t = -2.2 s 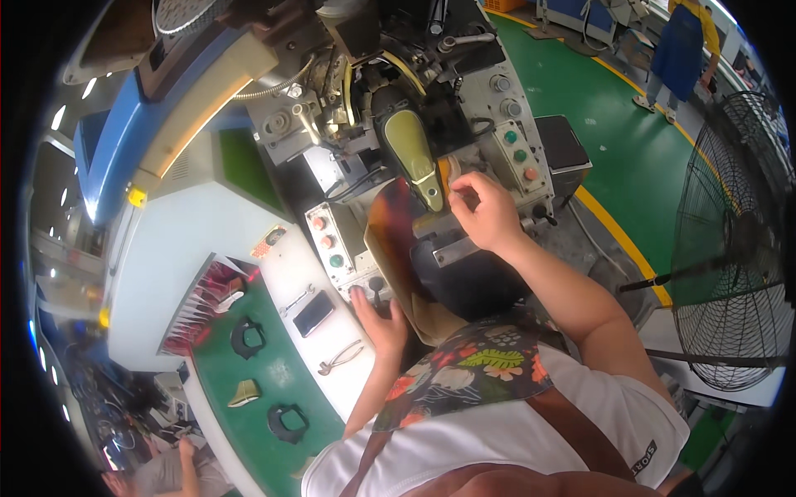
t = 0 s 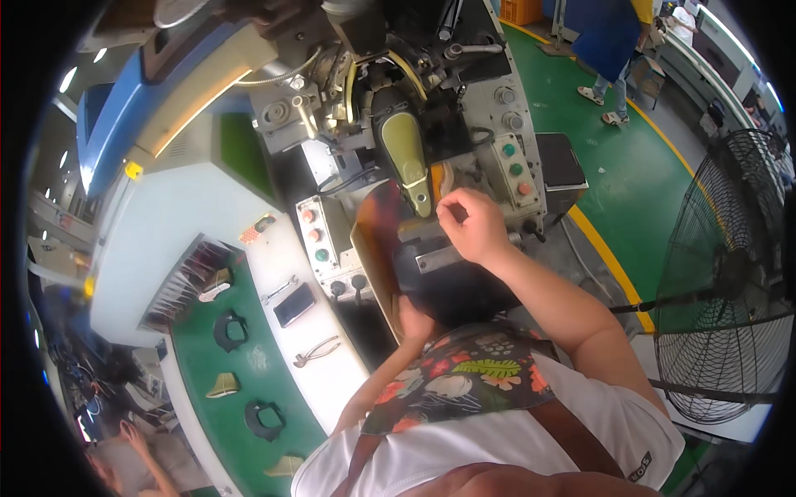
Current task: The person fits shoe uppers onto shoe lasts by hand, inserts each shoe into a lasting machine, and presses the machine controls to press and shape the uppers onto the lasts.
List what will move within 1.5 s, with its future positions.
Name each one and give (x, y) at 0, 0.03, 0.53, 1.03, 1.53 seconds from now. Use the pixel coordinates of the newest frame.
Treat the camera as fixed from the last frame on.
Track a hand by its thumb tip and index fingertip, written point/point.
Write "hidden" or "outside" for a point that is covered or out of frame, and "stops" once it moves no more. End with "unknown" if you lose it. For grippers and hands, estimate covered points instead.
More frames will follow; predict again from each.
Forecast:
left hand: (439, 305)/(427, 287) (426, 303)/(411, 285) (390, 306)/(364, 292) (445, 290)/(444, 281) (425, 373)/(384, 373)
right hand: (442, 210)/(447, 208) (444, 209)/(449, 207) (445, 204)/(450, 202) (447, 207)/(450, 205) (405, 299)/(390, 292)

